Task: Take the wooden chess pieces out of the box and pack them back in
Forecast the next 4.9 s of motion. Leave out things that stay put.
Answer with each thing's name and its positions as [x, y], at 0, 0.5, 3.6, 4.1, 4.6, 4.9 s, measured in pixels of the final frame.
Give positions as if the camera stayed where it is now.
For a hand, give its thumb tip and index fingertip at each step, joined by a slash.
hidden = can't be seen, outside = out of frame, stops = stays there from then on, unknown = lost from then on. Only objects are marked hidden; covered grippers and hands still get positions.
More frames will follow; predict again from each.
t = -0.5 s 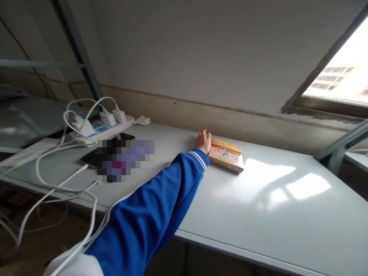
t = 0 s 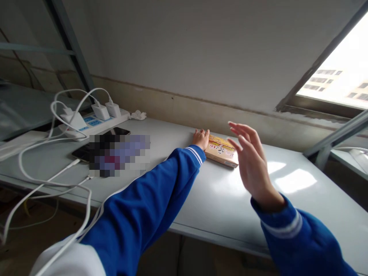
cardboard box lid: [223, 148] [225, 147] [172, 135] stops

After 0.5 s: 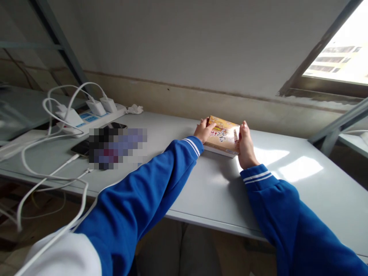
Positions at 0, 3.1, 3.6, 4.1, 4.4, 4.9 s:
cardboard box lid: [222, 135] [168, 126] stops
white chess box tray: [219, 150] [219, 150] [219, 150] [219, 150] [219, 150] [226, 140]

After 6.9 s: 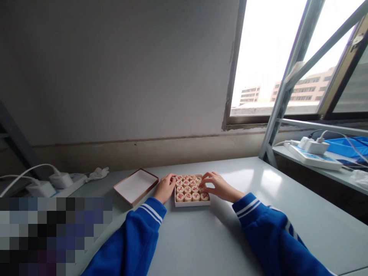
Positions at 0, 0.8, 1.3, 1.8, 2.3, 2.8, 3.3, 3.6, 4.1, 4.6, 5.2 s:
round wooden chess piece: [214, 174] [214, 174] [214, 174] [212, 171] [219, 171] [232, 170] stops
round wooden chess piece: [202, 189] [228, 183] [249, 179] stops
round wooden chess piece: [205, 196] [204, 195] [221, 190] [231, 189] [241, 187] [252, 184] stops
round wooden chess piece: hidden hidden hidden hidden hidden [191, 181] [227, 176] [248, 173] stops
round wooden chess piece: hidden hidden hidden hidden hidden hidden hidden [192, 185] [234, 176] [240, 174] [240, 174]
round wooden chess piece: hidden hidden hidden hidden hidden hidden hidden hidden hidden [194, 191] [241, 180]
right hand: [200, 189]/[200, 187] [204, 190]/[203, 188] [217, 185]/[222, 185] [216, 175]/[209, 172] [223, 171]/[216, 165] [194, 181]/[191, 178] [226, 166]/[222, 162] [197, 187]/[188, 185] [228, 174]/[227, 172] [198, 192]/[190, 192] [235, 181]/[231, 170]

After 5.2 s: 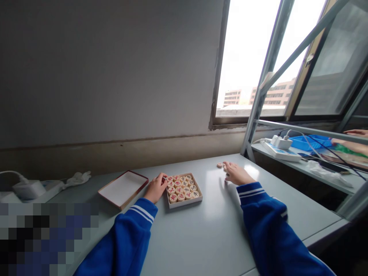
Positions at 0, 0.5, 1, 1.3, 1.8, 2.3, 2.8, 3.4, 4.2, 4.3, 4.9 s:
white chess box tray: [183, 191] [183, 192] [184, 191] [185, 194] [186, 197] [186, 196] [186, 198] [186, 195] [185, 196] stops
round wooden chess piece: hidden [187, 195] [215, 182] [227, 177] stops
round wooden chess piece: hidden hidden hidden hidden [177, 185] [193, 173] [220, 172] hidden hidden hidden hidden
round wooden chess piece: hidden hidden hidden hidden hidden hidden [178, 190] [215, 172] hidden hidden hidden
round wooden chess piece: hidden hidden hidden hidden hidden hidden hidden hidden [204, 173] [218, 171] [217, 171]
right hand: [221, 177]/[217, 167] [188, 200]/[183, 197] unknown

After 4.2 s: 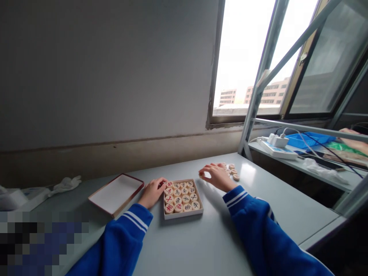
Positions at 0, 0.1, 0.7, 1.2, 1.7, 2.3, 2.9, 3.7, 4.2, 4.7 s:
round wooden chess piece: [202, 174] [216, 171] [215, 171] [215, 171] [215, 171] hidden hidden hidden hidden hidden
round wooden chess piece: hidden hidden [176, 206] [183, 197] [219, 181] [219, 181] [219, 181] [219, 181] [219, 181] hidden
round wooden chess piece: hidden hidden hidden hidden hidden hidden [167, 193] [214, 177] [214, 177] hidden
round wooden chess piece: hidden hidden hidden hidden hidden hidden hidden [168, 202] [173, 191] [211, 172]
right hand: [203, 175]/[201, 175] [213, 172]/[211, 171] [183, 204]/[176, 202] [186, 200]/[184, 193] [181, 183]/[175, 174] [206, 170]/[206, 169] [173, 194]/[167, 190] [176, 205]/[167, 201] [176, 196]/[173, 189] [205, 180]/[200, 171]

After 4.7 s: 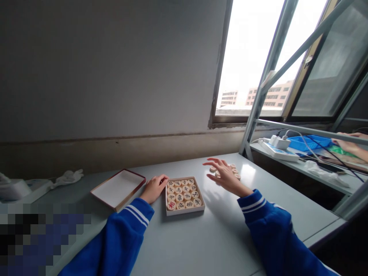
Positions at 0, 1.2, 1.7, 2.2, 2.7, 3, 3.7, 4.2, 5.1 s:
round wooden chess piece: [171, 205] [208, 173] [209, 174] [209, 174] hidden hidden hidden hidden hidden
round wooden chess piece: hidden hidden hidden hidden [190, 184] [191, 183] [191, 182] [191, 180] [221, 180]
right hand: [207, 178]/[202, 169] [206, 171]/[206, 168] [169, 202]/[161, 195] [172, 207]/[165, 204] [189, 183]/[189, 182] [193, 182]/[189, 181] [190, 183]/[191, 180] [191, 179]/[190, 177] [191, 190]/[187, 188]

